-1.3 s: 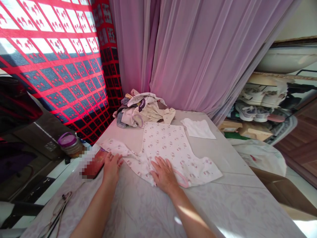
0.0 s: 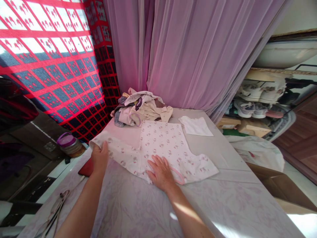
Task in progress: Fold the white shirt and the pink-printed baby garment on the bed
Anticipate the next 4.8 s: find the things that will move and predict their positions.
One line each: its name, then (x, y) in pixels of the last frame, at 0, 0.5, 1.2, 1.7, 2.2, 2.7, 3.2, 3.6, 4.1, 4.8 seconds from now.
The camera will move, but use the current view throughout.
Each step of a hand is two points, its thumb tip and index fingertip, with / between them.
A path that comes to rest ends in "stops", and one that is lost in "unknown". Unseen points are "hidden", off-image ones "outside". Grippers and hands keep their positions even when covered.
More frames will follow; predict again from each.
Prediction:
pink-printed baby garment: (164, 151) (165, 148) (163, 148) (161, 146) (160, 147) (161, 148) (161, 148) (163, 146) stops
left hand: (106, 141)/(105, 140) (148, 167)/(149, 156) (131, 172)/(132, 171) (130, 173)/(131, 175) (127, 171)/(127, 172) (128, 172)/(136, 163) (132, 169)/(134, 168) (147, 159)/(147, 150) (147, 159)/(146, 150) (163, 173)/(160, 159)
right hand: (147, 171)/(147, 162) (171, 153)/(171, 148) (140, 152)/(138, 150) (141, 146)/(140, 147) (135, 147)/(135, 149) (167, 150)/(169, 147) (173, 153)/(172, 147) (154, 162)/(154, 152) (168, 160)/(167, 151) (208, 158)/(209, 160)

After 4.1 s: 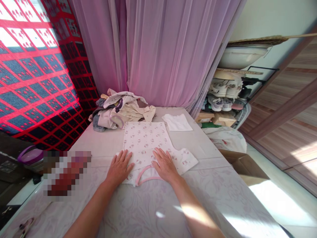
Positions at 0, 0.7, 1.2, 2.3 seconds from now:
left hand: (132, 163)/(131, 154) (148, 174)/(145, 161) (140, 183)/(137, 178) (138, 188)/(138, 184)
right hand: (153, 161)/(152, 152) (189, 153)/(190, 154) (167, 180)/(166, 176) (169, 181)/(167, 180)

